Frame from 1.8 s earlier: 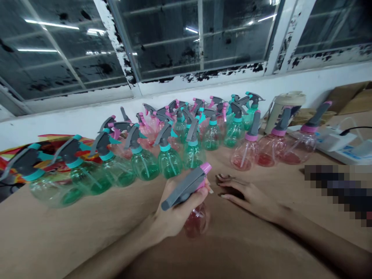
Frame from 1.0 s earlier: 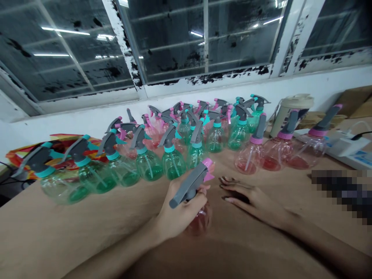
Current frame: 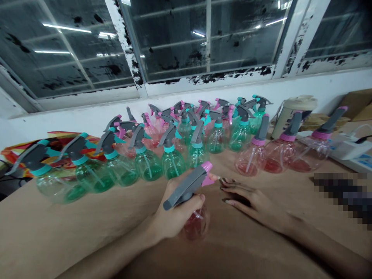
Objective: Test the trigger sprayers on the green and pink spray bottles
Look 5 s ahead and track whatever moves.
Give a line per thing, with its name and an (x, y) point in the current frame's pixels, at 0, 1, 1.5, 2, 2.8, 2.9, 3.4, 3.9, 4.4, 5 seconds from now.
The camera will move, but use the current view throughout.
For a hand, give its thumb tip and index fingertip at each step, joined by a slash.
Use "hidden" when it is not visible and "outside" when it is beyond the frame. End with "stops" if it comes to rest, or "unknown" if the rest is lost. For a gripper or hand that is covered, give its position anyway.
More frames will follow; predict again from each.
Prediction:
pink spray bottle with grey trigger head: (194, 205) (193, 209) (195, 206) (195, 202) (224, 156) (224, 154) stops
pink spray bottle with grey trigger head: (253, 151) (253, 151) (253, 151) (253, 151) (253, 151) (253, 151) (253, 151) (251, 155) (249, 210) (175, 217)
left hand: (202, 194)/(201, 195) (203, 196)/(210, 195) (209, 189)/(206, 182) (216, 196)/(204, 165) (208, 203)/(210, 189) (208, 203)/(211, 192) (210, 204)/(211, 192) (210, 204)/(212, 193) (223, 211)/(213, 176) (193, 184)/(198, 181)
right hand: (230, 204)/(221, 190) (230, 204)/(221, 190) (222, 230)/(217, 193) (185, 231)/(195, 197) (219, 165)/(232, 152) (219, 162)/(231, 148) (257, 161)/(263, 159) (248, 154)/(261, 142) (235, 212)/(253, 185) (181, 246)/(191, 189)

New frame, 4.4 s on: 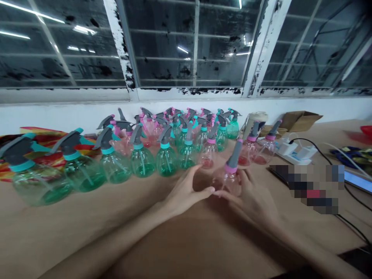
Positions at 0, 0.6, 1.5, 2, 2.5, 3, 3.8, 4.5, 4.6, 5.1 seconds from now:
pink spray bottle with grey trigger head: (229, 175) (183, 183) (185, 173) (185, 172) (188, 172) (185, 177) (188, 178) (186, 181) stops
left hand: (211, 190)/(203, 167) (189, 170)/(192, 169) (191, 175)/(194, 174) (191, 176)/(197, 170) (190, 174)/(194, 171) (190, 174)/(191, 173) (192, 174)/(193, 176) (191, 175)/(194, 174) (191, 175)/(194, 174) (194, 174)/(199, 170)
right hand: (219, 191)/(231, 173) (180, 220)/(185, 178) (200, 211)/(192, 184) (202, 208)/(193, 184) (201, 206)/(193, 182) stops

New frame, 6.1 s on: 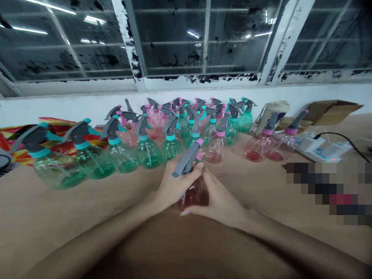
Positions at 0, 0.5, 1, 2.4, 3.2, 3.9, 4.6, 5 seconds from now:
pink spray bottle with grey trigger head: (191, 181) (206, 174) (249, 151) (237, 140) stops
pink spray bottle with grey trigger head: (261, 142) (261, 142) (261, 142) (262, 139) (216, 180) (170, 174) (174, 166) (176, 164)
left hand: (201, 165)/(201, 158) (205, 180)/(203, 159) (200, 182)/(204, 174) (197, 181)/(201, 177) (216, 188)/(212, 160) (192, 171)/(197, 166) (191, 168)/(201, 160) (191, 169)/(201, 158)
right hand: (185, 215)/(189, 168) (196, 195)/(201, 163) (247, 156)/(254, 144) (259, 137)/(267, 134) (212, 189)/(222, 169) (202, 212)/(194, 183) (205, 203)/(197, 181) (206, 196)/(200, 176)

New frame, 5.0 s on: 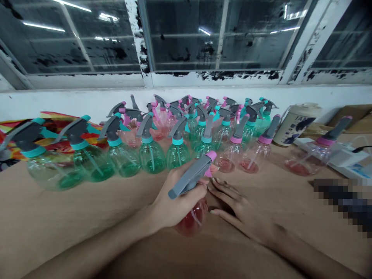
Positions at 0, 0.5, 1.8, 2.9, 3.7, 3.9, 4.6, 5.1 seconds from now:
pink spray bottle with grey trigger head: (191, 198) (189, 197) (187, 192) (188, 188) (187, 189) (188, 188) (188, 192) (191, 192)
left hand: (202, 185)/(216, 171) (201, 183)/(203, 183) (197, 176)/(201, 179) (207, 170)/(209, 160) (206, 168)/(204, 173) (209, 169)/(209, 164) (212, 178)/(209, 159) (217, 193)/(208, 154)

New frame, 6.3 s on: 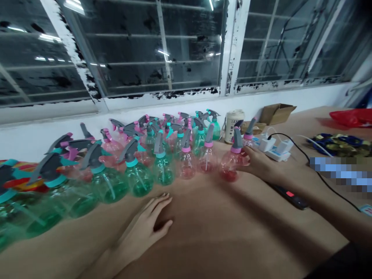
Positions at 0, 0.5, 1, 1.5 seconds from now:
pink spray bottle with grey trigger head: (232, 159) (227, 149) stops
pink spray bottle with grey trigger head: (248, 138) (248, 138) (245, 143) (258, 139)
left hand: (169, 219)/(173, 199) (166, 218)/(170, 197) (165, 219)/(167, 196) (164, 215)/(165, 197)
right hand: (232, 165)/(235, 153) (229, 154)/(233, 142) (243, 136)/(246, 134) (254, 131)/(256, 130)

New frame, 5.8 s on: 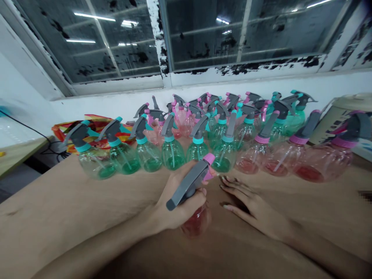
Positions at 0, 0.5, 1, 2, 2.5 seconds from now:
pink spray bottle with grey trigger head: hidden hidden (192, 201) (202, 204) (334, 227)
right hand: (228, 208)/(220, 186) (228, 208)/(220, 186) (228, 208)/(220, 186) (185, 244)/(197, 190) (330, 256)/(327, 214)

